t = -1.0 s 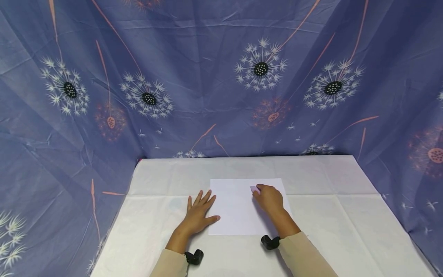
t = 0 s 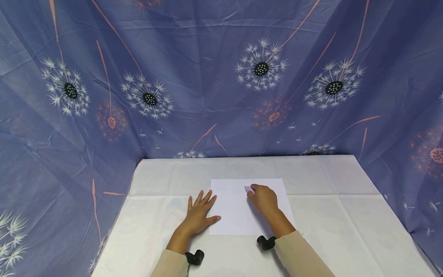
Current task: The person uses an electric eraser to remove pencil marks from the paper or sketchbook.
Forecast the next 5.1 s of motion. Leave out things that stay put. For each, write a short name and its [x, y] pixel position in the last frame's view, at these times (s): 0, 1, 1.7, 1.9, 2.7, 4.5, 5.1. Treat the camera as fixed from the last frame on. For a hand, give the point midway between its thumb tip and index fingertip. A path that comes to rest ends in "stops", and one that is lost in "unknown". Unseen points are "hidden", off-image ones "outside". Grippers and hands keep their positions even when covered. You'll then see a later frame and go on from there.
lilac electric eraser: [251, 191] [247, 192] [244, 192] [244, 191] [244, 192] [230, 194] [230, 194]
right hand: [254, 190] [250, 191] [247, 191] [248, 191] [247, 191] [233, 194] [233, 193]

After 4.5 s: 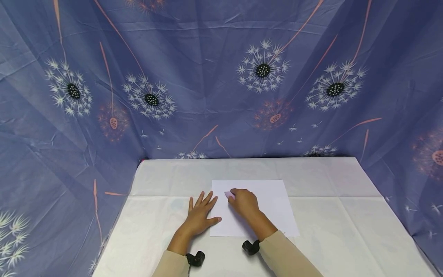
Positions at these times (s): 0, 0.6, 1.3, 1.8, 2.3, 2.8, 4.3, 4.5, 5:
lilac electric eraser: [231, 195] [231, 195] [233, 195] [238, 194] [243, 193] stops
right hand: [234, 195] [234, 194] [237, 194] [241, 193] [247, 192] stops

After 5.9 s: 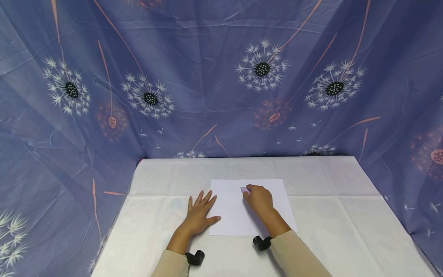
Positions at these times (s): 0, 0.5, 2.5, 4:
lilac electric eraser: [247, 191] [248, 190] [234, 193] [232, 194]
right hand: [250, 191] [251, 190] [237, 193] [234, 193]

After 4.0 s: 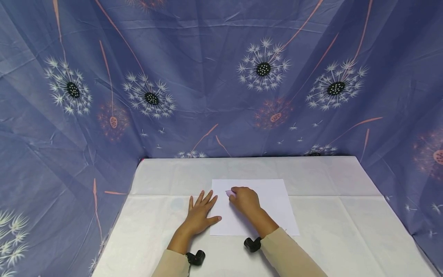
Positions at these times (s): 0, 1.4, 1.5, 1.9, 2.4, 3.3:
lilac electric eraser: [233, 194] [249, 188] [250, 188] [258, 187] [266, 189] [289, 195]
right hand: [235, 193] [251, 188] [252, 187] [260, 186] [267, 189] [293, 196]

